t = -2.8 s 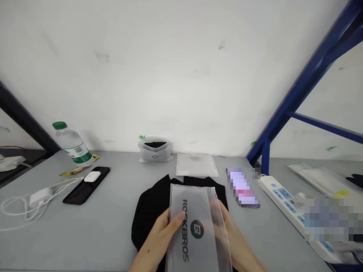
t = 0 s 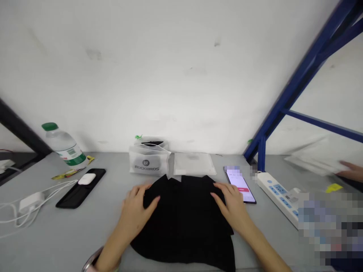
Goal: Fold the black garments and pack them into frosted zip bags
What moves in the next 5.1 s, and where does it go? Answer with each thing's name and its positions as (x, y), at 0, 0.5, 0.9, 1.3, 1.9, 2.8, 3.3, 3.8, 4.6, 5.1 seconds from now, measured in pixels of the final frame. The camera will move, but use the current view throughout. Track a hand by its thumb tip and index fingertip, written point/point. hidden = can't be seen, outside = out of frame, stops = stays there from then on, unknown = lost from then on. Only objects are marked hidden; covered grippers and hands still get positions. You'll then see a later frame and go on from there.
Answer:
black garment: (184, 209) (185, 214) (188, 221) (194, 218) (187, 215) (191, 213) (182, 218) (182, 218) (199, 218) (200, 215)
left hand: (155, 197)/(151, 187) (154, 202)/(158, 204) (153, 220)/(161, 214) (192, 243)/(202, 225) (193, 241)/(197, 226) (183, 230)/(192, 217) (169, 221)/(160, 229) (165, 220)/(164, 229) (195, 207)/(199, 201) (188, 170)/(190, 170)
right hand: (214, 193)/(213, 185) (216, 198)/(215, 200) (225, 211)/(218, 207) (224, 209)/(229, 211) (199, 202)/(196, 199) (208, 216)/(210, 202) (197, 232)/(186, 208) (197, 222)/(189, 208) (202, 210)/(203, 211) (205, 209)/(206, 212)

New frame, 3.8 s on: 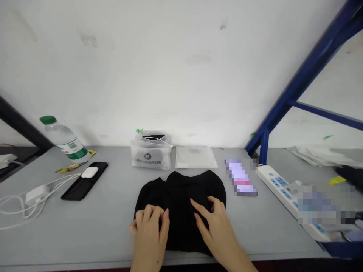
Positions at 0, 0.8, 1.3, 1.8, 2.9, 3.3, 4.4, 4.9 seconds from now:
black garment: (184, 209) (201, 209) (203, 206) (203, 211) (205, 223) (194, 214) (176, 227) hidden
frosted zip bag: (196, 157) (196, 157) (197, 155) (174, 220) (171, 208) (180, 222) (169, 213) (142, 166)
left hand: (167, 211)/(166, 219) (197, 198)/(201, 193) (189, 163)/(191, 164) (154, 197)/(164, 194) (185, 224)/(193, 229) (203, 237)/(207, 244) (169, 221)/(168, 211) (164, 244)/(159, 221)
right hand: (199, 213)/(191, 199) (204, 202)/(205, 202) (207, 201)/(207, 203) unknown

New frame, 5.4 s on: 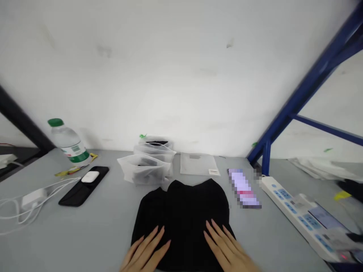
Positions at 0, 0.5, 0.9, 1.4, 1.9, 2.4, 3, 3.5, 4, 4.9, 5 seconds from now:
black garment: (184, 223) (189, 227) (191, 221) (194, 226) (194, 228) (186, 227) (182, 231) (176, 227) (177, 227) (178, 220) (176, 220)
right hand: outside/(202, 235) (239, 247)/(233, 242) (229, 226)/(231, 211) (217, 200)/(216, 192) (244, 248)/(232, 240) (230, 226)/(239, 208) (223, 221)/(224, 215) (216, 242)/(203, 216) (211, 224)/(218, 231) (198, 243)/(188, 221) (198, 239)/(188, 221)

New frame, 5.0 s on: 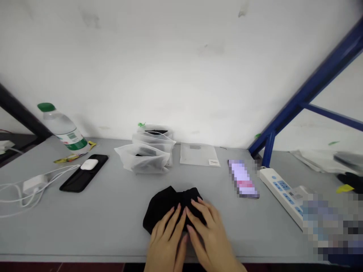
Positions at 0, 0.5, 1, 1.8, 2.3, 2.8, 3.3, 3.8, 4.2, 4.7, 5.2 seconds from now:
black garment: (173, 209) (194, 205) (196, 199) (222, 158) (239, 158) (227, 163) (219, 173) (210, 180) (207, 174) (209, 172) (203, 174)
frosted zip bag: (199, 155) (199, 155) (199, 155) (195, 154) (188, 204) (194, 198) (187, 184) (191, 173) (195, 171) (206, 172) (204, 176)
left hand: (181, 236)/(186, 212) (185, 234)/(185, 217) (195, 210)/(199, 208) (190, 163)/(194, 159) (169, 184)/(182, 183) (216, 196)/(202, 186) (196, 178)/(199, 182) (203, 182)/(208, 185) (212, 187)/(216, 190) (204, 177)/(196, 160) (202, 172)/(202, 169)
right hand: (194, 226)/(185, 209) (205, 206)/(211, 199) (202, 207)/(204, 204) (228, 155)/(222, 155) (247, 155)/(242, 153) (234, 160)/(228, 158) (223, 165)/(216, 165) (210, 170)/(218, 178) (212, 173)/(214, 175) (216, 169)/(210, 168) (210, 172)/(209, 171)

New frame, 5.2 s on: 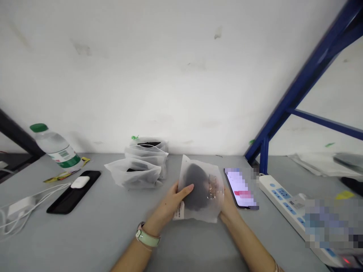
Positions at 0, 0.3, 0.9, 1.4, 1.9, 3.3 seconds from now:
black garment: hidden hidden (125, 202) (120, 212) (125, 191) hidden
black garment: (196, 187) (190, 188) (191, 168) (176, 188) (179, 194) (117, 207)
frosted zip bag: (134, 173) (134, 173) (134, 173) (116, 219) (126, 189) (134, 161)
frosted zip bag: (199, 189) (196, 189) (189, 163) (174, 182) (175, 188) (120, 200)
left hand: (193, 185)/(195, 181) (192, 183)/(192, 182) (188, 219)/(185, 206) (77, 228)/(90, 208) (123, 173)/(127, 172) (162, 206)/(161, 185)
right hand: (203, 184)/(202, 183) (215, 178)/(209, 180) (221, 159)/(219, 158) (204, 169)/(200, 170) (201, 173)/(197, 175) (159, 146)/(161, 148)

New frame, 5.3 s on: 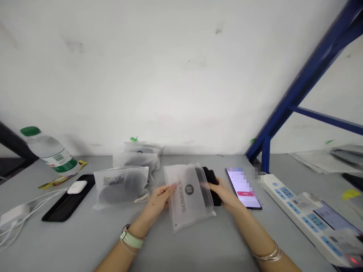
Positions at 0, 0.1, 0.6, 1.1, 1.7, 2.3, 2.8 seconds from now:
frosted ROCKBROS zip bag: (189, 195) (187, 191) (189, 191) (187, 166) stops
black garment: (209, 187) (211, 178) (232, 166) (219, 183) (179, 213) (179, 217) (183, 229)
left hand: (177, 184)/(180, 191) (176, 182)/(179, 186) (179, 198)/(188, 189) (198, 173)/(192, 163) (175, 198)/(176, 181) (168, 207)/(175, 203) (156, 215)/(170, 200)
right hand: (200, 184)/(200, 179) (208, 175)/(207, 171) (236, 161)/(233, 156) (219, 176)/(216, 164) (193, 206)/(192, 190) (208, 202)/(197, 183) (229, 221)/(216, 198)

